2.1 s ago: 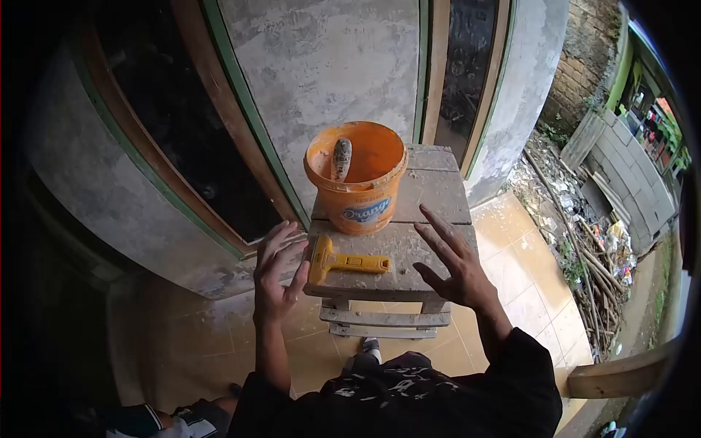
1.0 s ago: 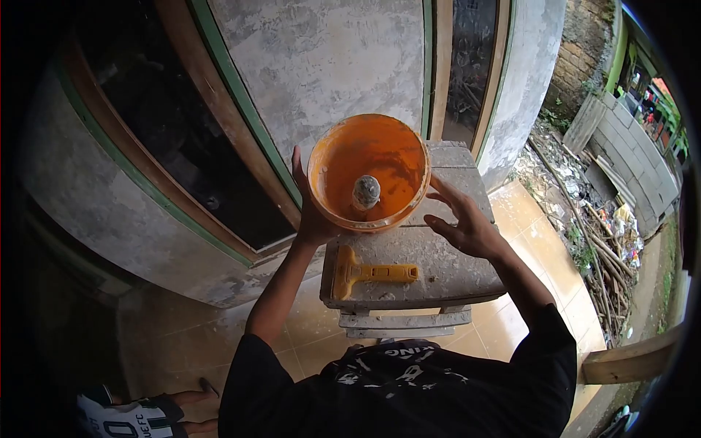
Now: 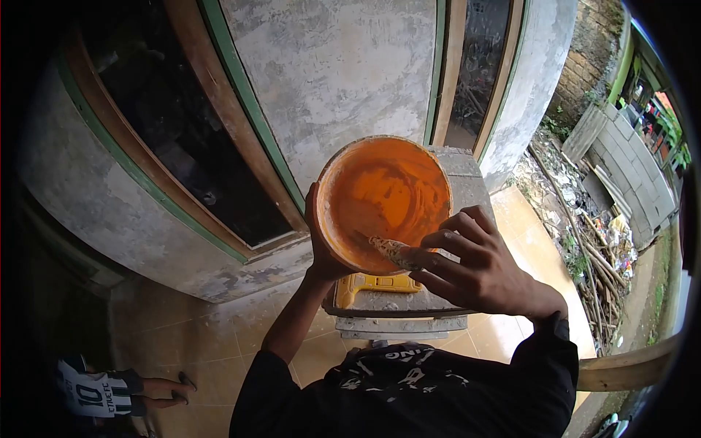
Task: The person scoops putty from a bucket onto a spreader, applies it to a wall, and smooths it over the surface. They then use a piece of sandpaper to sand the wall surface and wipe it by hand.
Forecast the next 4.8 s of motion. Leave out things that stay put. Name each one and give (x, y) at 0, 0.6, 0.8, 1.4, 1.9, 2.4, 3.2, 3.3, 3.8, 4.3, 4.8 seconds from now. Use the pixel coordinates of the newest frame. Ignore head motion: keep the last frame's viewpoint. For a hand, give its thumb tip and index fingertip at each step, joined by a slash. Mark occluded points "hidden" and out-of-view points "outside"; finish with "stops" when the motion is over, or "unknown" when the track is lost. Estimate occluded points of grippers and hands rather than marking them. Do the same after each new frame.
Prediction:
orange plastic bucket: (383, 206) (381, 202) (383, 197) (373, 179) (373, 181) (373, 181) (373, 181) (373, 181) (373, 181) (378, 181) (377, 203)
putty knife with crusted handle: (388, 250) (395, 240) (394, 237) (392, 163) (407, 165) stops
left hand: (388, 260)/(328, 182) (395, 252)/(332, 181) (398, 249)/(336, 175) (390, 213)/(341, 152) (357, 240)/(329, 195) (373, 298)/(340, 251) (363, 308)/(318, 261) (349, 303)/(309, 252) (339, 235)/(312, 177) (375, 239)/(342, 162) (362, 235)/(332, 187)
right hand: (420, 280)/(407, 251) (429, 255)/(425, 234) (429, 253)/(424, 233) (410, 168)/(402, 138) (418, 189)/(410, 149) (436, 305)/(428, 283) (456, 275)/(453, 258) (456, 276)/(452, 258) (431, 177)/(436, 160) (427, 202)/(423, 171) (421, 221)/(421, 178)

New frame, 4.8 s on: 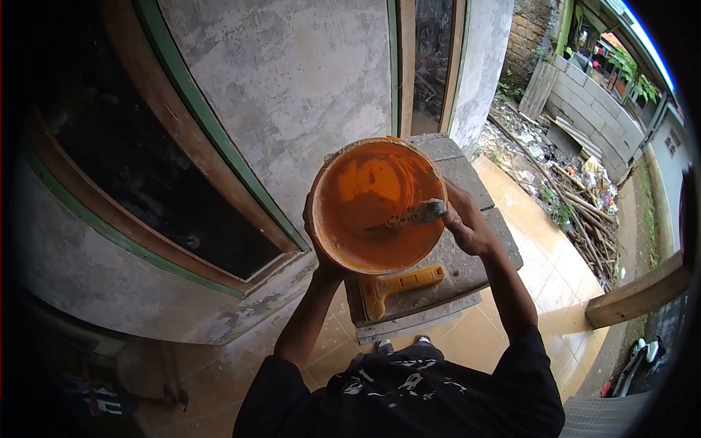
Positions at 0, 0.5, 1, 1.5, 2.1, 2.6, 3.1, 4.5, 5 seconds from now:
orange plastic bucket: (378, 206) (378, 201) (377, 196) (380, 194) (385, 200) (387, 194) (389, 192) (361, 175) (360, 174)
putty knife with crusted handle: (410, 217) (406, 222) (395, 225) (398, 229) (421, 230) (439, 227) (444, 226) (399, 146) (399, 143)
left hand: (368, 242)/(326, 200) (386, 243)/(324, 189) (396, 251)/(318, 191) (401, 251)/(328, 191) (402, 255)/(331, 191) (405, 248)/(331, 186) (405, 244)/(335, 185) (380, 215)/(334, 168) (370, 221)/(330, 187)
right hand: (441, 214)/(422, 171) (424, 226)/(417, 203) (408, 229)/(399, 203) (408, 239)/(419, 215) (442, 239)/(438, 208) (468, 240)/(467, 209) (479, 238)/(475, 209) (415, 166)/(412, 123) (400, 156)/(410, 104)

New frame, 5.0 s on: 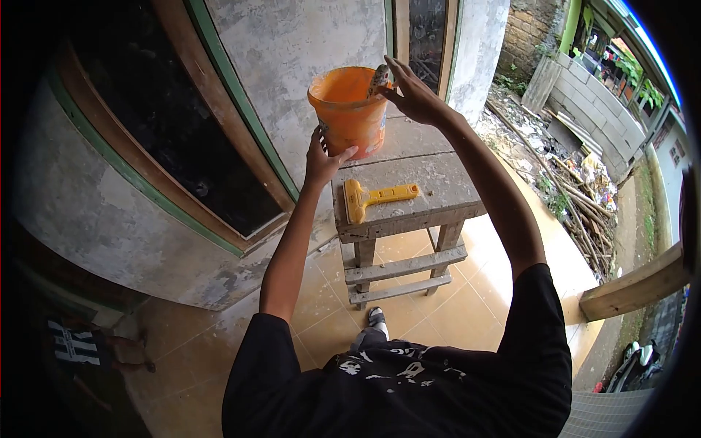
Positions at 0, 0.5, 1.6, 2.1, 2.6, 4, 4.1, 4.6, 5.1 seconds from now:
orange plastic bucket: (349, 113) (350, 108) (350, 110) (377, 118) stops
dark red plastic spreader: hidden hidden hidden hidden hidden (319, 91) (302, 73) (383, 17) (414, 29)
left hand: (356, 149)/(326, 126) (359, 152)/(337, 111) (343, 163)/(344, 129) unknown
right hand: (376, 90)/(386, 56) (378, 78)/(382, 65) (382, 87)/(390, 61) (408, 110)/(416, 94) (393, 121)/(398, 110) (447, 154)/(453, 100) (447, 133)/(453, 85) (389, 71)/(388, 57) (427, 45)/(426, 48)

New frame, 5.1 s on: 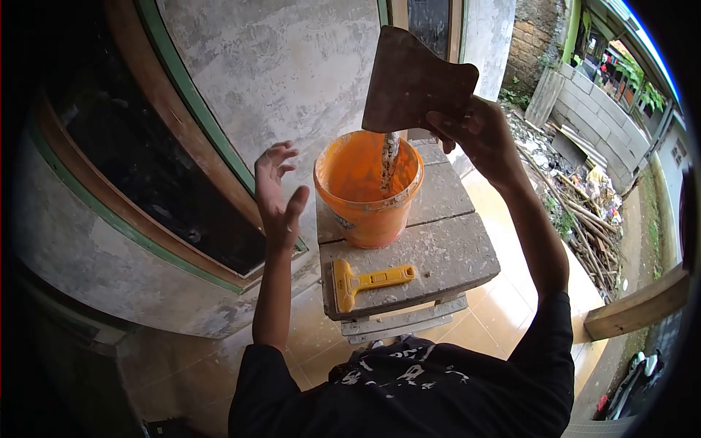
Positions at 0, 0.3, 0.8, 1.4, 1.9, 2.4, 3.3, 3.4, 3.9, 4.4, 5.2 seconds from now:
orange plastic bucket: (369, 187) (369, 188) (369, 188) (372, 189) (376, 187) (377, 206) (377, 202) (377, 201) (363, 188) stops
dark red plastic spreader: (414, 85) (392, 125) (393, 150) (393, 152) (399, 167) (371, 207) (368, 219) (371, 211) (432, 175) (508, 212) (560, 248)
left hand: (316, 190)/(282, 144) (374, 231)/(313, 159) (374, 227)/(313, 163) (372, 227)/(322, 177) (373, 245)/(328, 202) (373, 258)/(332, 241) (372, 257)/(340, 239) (373, 257)/(342, 237) (373, 237)/(323, 190) (343, 240)/(287, 195) (558, 267)/(552, 267)
right hand: (432, 113)/(430, 112) (409, 148)/(413, 139) (414, 161)/(414, 118) (420, 162)/(414, 105) (423, 175)/(420, 121) (391, 215)/(382, 184) (384, 230)/(384, 209) (394, 223)/(398, 196) (449, 195)/(453, 181) (519, 237)/(510, 232) (567, 259)/(562, 256)

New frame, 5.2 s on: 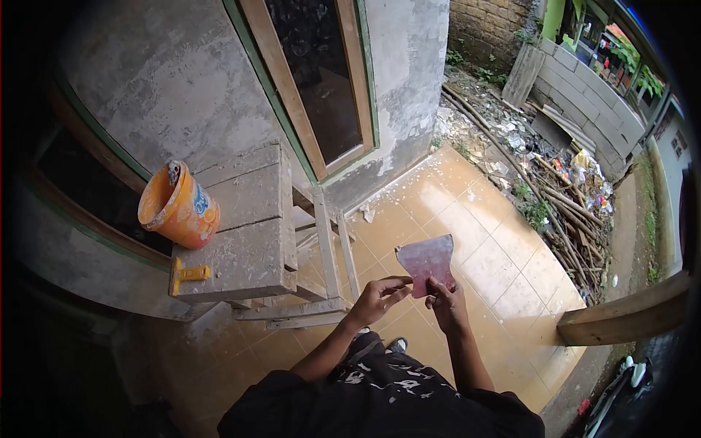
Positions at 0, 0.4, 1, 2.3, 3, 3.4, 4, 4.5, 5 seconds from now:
dark red plastic spreader: (427, 263) (439, 229) (442, 140) (462, 75) (459, 8) (455, 8) outside outside outside
left hand: (409, 290)/(410, 286) (425, 246)/(427, 248) (440, 147)/(439, 151) (452, 89)/(450, 93) (420, 54)/(419, 57) (411, 38)/(412, 41) (426, 8)/(428, 5) (424, 2)/(425, 0) (423, 1)/(425, 1)
right hand: (434, 279)/(433, 273) (445, 243)/(446, 238) (459, 151)/(469, 133) (469, 77)/(467, 79) (464, 6)/(459, 5) (457, 7)/(454, 8) outside outside outside

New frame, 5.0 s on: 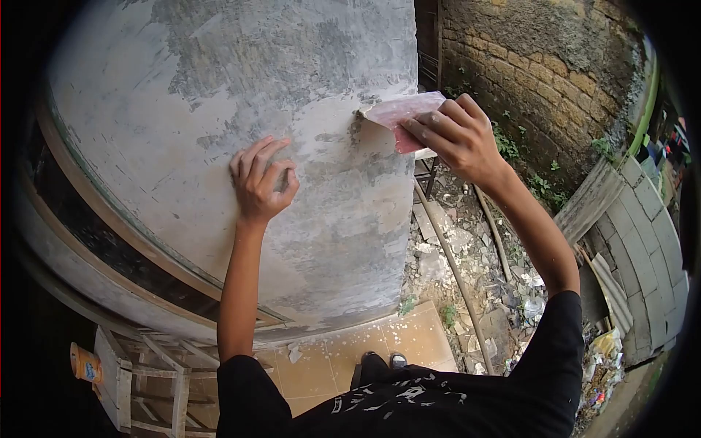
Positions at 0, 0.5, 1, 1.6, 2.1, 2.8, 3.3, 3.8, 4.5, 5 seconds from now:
dark red plastic spreader: (404, 117) (393, 112) (401, 120) (394, 81) (375, 54) (388, 96) (403, 167) (448, 95) (425, 48) (398, 148)
right hand: (421, 137)/(405, 121) (422, 114)/(404, 102) (421, 135)/(405, 121) (408, 74)/(408, 61) (406, 63)/(393, 48) (419, 95)/(399, 88) (424, 177)/(412, 166) (463, 95)/(460, 81) (456, 65)/(441, 46) (422, 144)/(409, 137)

